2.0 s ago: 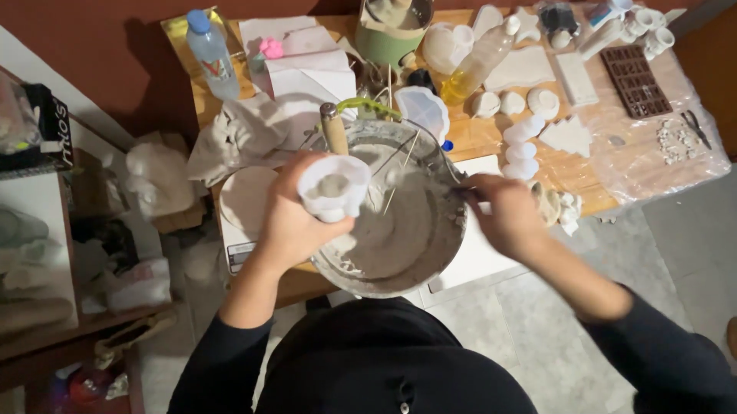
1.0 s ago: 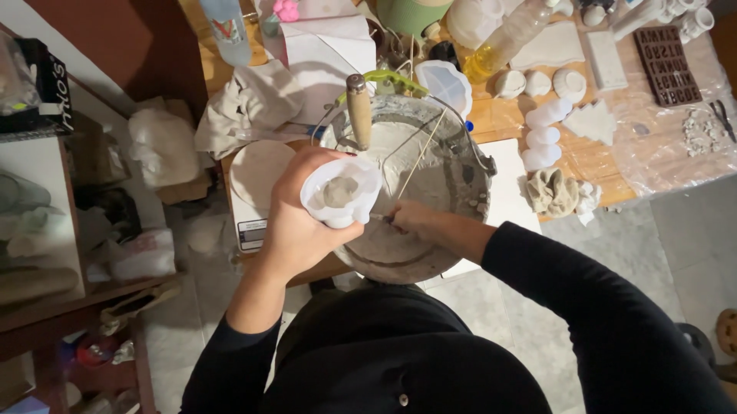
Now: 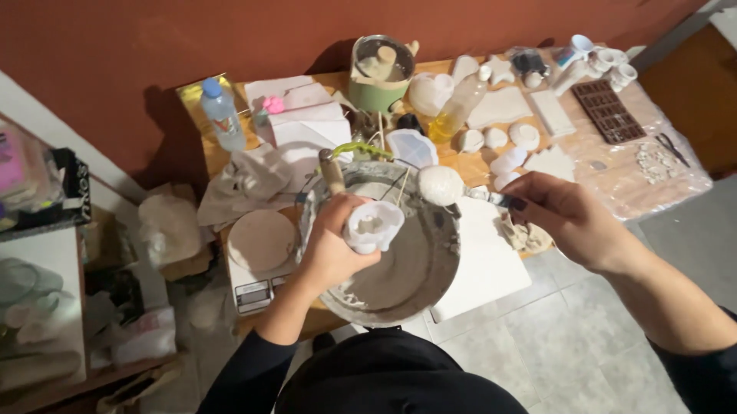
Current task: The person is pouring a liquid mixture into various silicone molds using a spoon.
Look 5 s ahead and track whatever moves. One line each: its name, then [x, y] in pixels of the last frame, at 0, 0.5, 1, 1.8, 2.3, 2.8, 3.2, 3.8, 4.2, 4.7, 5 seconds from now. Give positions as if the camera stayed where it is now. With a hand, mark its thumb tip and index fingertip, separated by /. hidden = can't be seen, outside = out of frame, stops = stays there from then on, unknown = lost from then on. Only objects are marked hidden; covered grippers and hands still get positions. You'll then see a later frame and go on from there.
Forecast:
translucent white silicone mold: [372, 227] [398, 216] [391, 216] [379, 221] [362, 230] [407, 246] [421, 258] [445, 249] [519, 249] [500, 255] [503, 255]
dark-handled spoon: [478, 193] [460, 204] [450, 207] [467, 196] [439, 233] [423, 255] stops
left hand: [381, 247]/[366, 203] [405, 243]/[393, 191] [401, 243]/[396, 196] [390, 246]/[375, 198] [385, 249]/[375, 206] [449, 253]/[436, 210] [445, 265]/[424, 224] [469, 267]/[452, 222] [532, 262]/[521, 225] [541, 290]/[524, 229] [544, 297]/[526, 230]
right hand: [518, 208]/[503, 198] [514, 227]/[501, 207] [499, 216]/[493, 209] [504, 219]/[496, 202] [410, 266]/[410, 261] [613, 200]/[616, 224] [519, 203]/[518, 226] [512, 234]/[514, 229] [516, 238]/[476, 239] [496, 264]/[469, 254] [501, 271]/[471, 257]

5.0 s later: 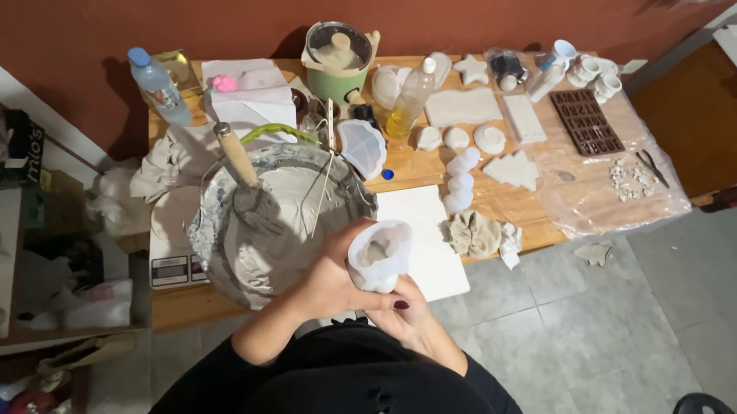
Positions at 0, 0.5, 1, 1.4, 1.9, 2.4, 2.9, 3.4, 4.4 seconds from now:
translucent white silicone mold: [379, 255] [382, 244] [417, 253] [452, 275] [514, 288] [622, 389] [576, 296] [501, 236] [427, 236]
left hand: [395, 301]/[388, 229] [398, 292]/[389, 233] [373, 283]/[366, 200] [324, 225]/[354, 206] [363, 247]/[361, 210] [474, 264]/[475, 237] [512, 249]/[511, 214] [515, 264]/[515, 217] [447, 287]/[452, 231]
right hand: [386, 273]/[364, 256] [415, 279]/[368, 247] [425, 251]/[392, 236] [466, 257]/[427, 253] [513, 290]/[476, 267] outside/[589, 383] [597, 306]/[562, 278] [522, 256]/[470, 230] [458, 256]/[419, 236]

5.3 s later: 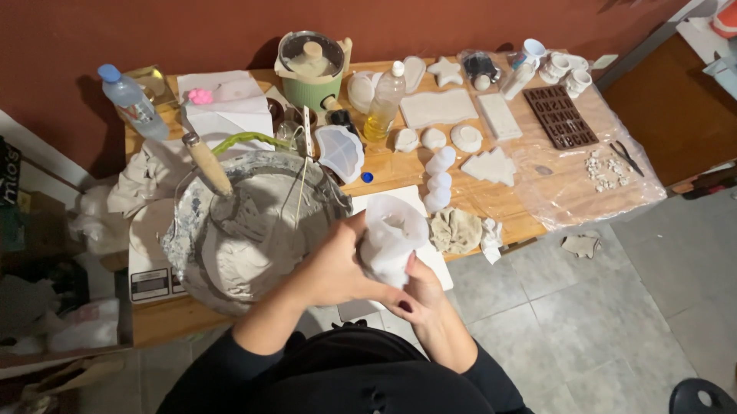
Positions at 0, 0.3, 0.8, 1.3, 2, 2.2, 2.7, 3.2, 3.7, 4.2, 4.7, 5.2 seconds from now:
translucent white silicone mold: [391, 239] [377, 230] [375, 217] [381, 197] [365, 187] [373, 191] [372, 190] [377, 194] [366, 183] [385, 192] [374, 186] [373, 193]
left hand: [403, 289]/[394, 217] [393, 278]/[397, 212] [396, 262]/[390, 201] [404, 236]/[395, 173] [391, 221]/[389, 166] [403, 228]/[398, 179] [403, 226]/[397, 176] [399, 230]/[400, 174] [399, 219]/[395, 164] [395, 236]/[401, 170] [396, 216]/[395, 165] [391, 218]/[393, 165]
right hand: [407, 257]/[381, 237] [430, 250]/[387, 235] [416, 287]/[412, 264] [380, 291]/[423, 243] [419, 233]/[401, 220] [405, 227]/[391, 217] [398, 232]/[391, 222] [410, 221]/[393, 206] [402, 226]/[382, 202] [392, 237]/[381, 226] [377, 242]/[372, 232] [388, 235]/[377, 226]

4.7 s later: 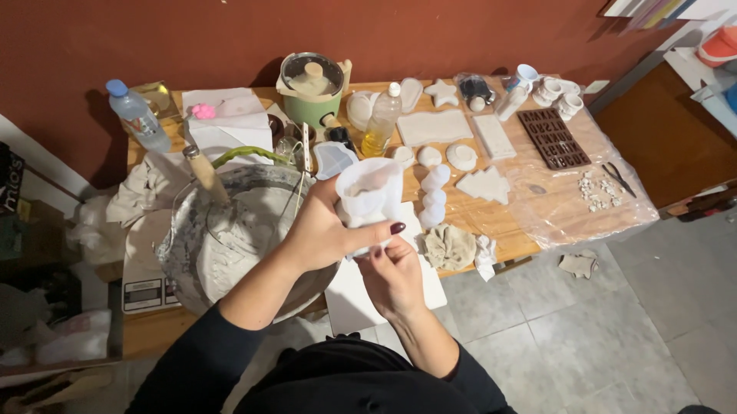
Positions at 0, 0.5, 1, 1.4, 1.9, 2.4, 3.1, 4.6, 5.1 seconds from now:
translucent white silicone mold: [370, 201] [369, 207] [367, 226] [365, 229] [362, 228] [362, 216] [367, 218] [388, 218] [393, 228]
left hand: [391, 231]/[391, 181] [386, 232]/[389, 181] [382, 242]/[401, 200] [379, 247]/[405, 211] [370, 245]/[397, 202] [374, 232]/[397, 196] [379, 231]/[390, 197] [399, 269]/[389, 200] [398, 270]/[398, 212]
right hand: [373, 256]/[368, 246] [384, 249]/[373, 239] [391, 248]/[366, 225] [397, 237]/[367, 218] [367, 276]/[402, 230] [414, 281]/[421, 249] [447, 257]/[449, 258] [401, 254]/[377, 219] [416, 249]/[378, 223]

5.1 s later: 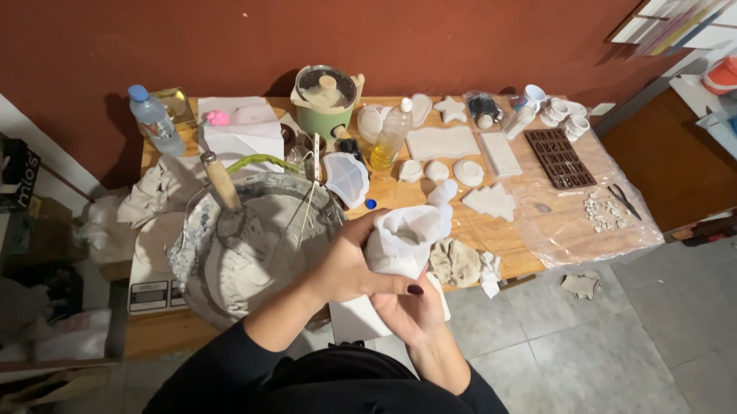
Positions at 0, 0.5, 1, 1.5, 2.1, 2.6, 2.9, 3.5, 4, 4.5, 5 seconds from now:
translucent white silicone mold: [403, 241] [400, 241] [386, 245] [215, 211] [84, 242] [109, 234] [135, 233] [122, 238] [133, 232] [193, 231] [227, 235]
dark-handled spoon: hidden hidden hidden hidden [265, 268] [265, 268] [286, 274] [273, 271] [262, 268] [312, 226] [228, 201]
wooden-handled trowel: [227, 193] [227, 193] [227, 193] [227, 193] [211, 185] [288, 188] stops
left hand: [408, 284]/[409, 226] [409, 298]/[407, 223] [393, 300]/[404, 231] [261, 244]/[238, 196] [127, 260]/[115, 221] [138, 256]/[134, 215] [159, 258]/[152, 221] [154, 256]/[135, 213] [159, 249]/[141, 206] [206, 249]/[189, 208] [234, 259]/[226, 204]
right hand: [425, 263]/[387, 236] [420, 264]/[393, 242] [412, 273]/[381, 243] [304, 269]/[311, 262] [211, 191]/[225, 175] [282, 197]/[300, 184] [310, 274]/[315, 272] [277, 256]/[274, 251] [296, 265]/[299, 268] [363, 238]/[357, 236] [293, 225]/[291, 212]

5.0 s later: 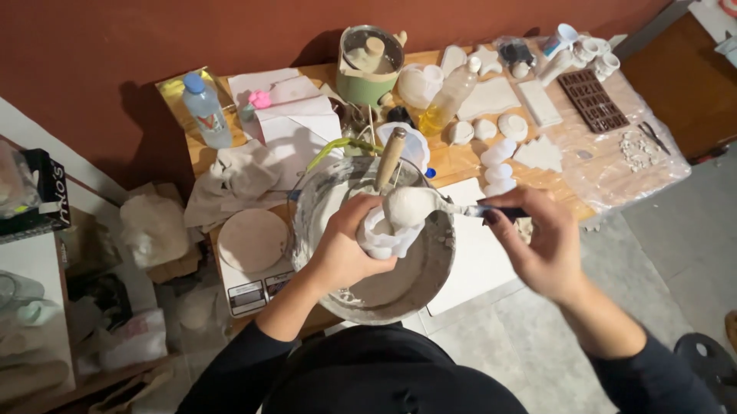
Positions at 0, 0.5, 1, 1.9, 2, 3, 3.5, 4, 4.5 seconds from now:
translucent white silicone mold: [388, 232] [391, 231] [387, 231] [383, 228] [380, 229] [355, 228] [433, 252] [493, 255] [515, 255]
dark-handled spoon: [458, 209] [459, 223] [453, 229] [450, 209] [450, 209] [397, 263] hidden hidden hidden
left hand: [396, 255]/[385, 201] [399, 256]/[396, 200] [396, 258]/[393, 198] [392, 253]/[385, 197] [392, 250]/[379, 199] [368, 251]/[352, 201] [442, 270]/[433, 222] [500, 269]/[492, 228] [535, 279]/[519, 223]
right hand: [488, 220]/[482, 206] [511, 232]/[515, 224] [509, 234]/[511, 235] [500, 222]/[502, 214] [492, 218]/[493, 205] [412, 259]/[414, 260] [477, 227]/[421, 237] [508, 226]/[463, 233] [480, 259]/[460, 251]

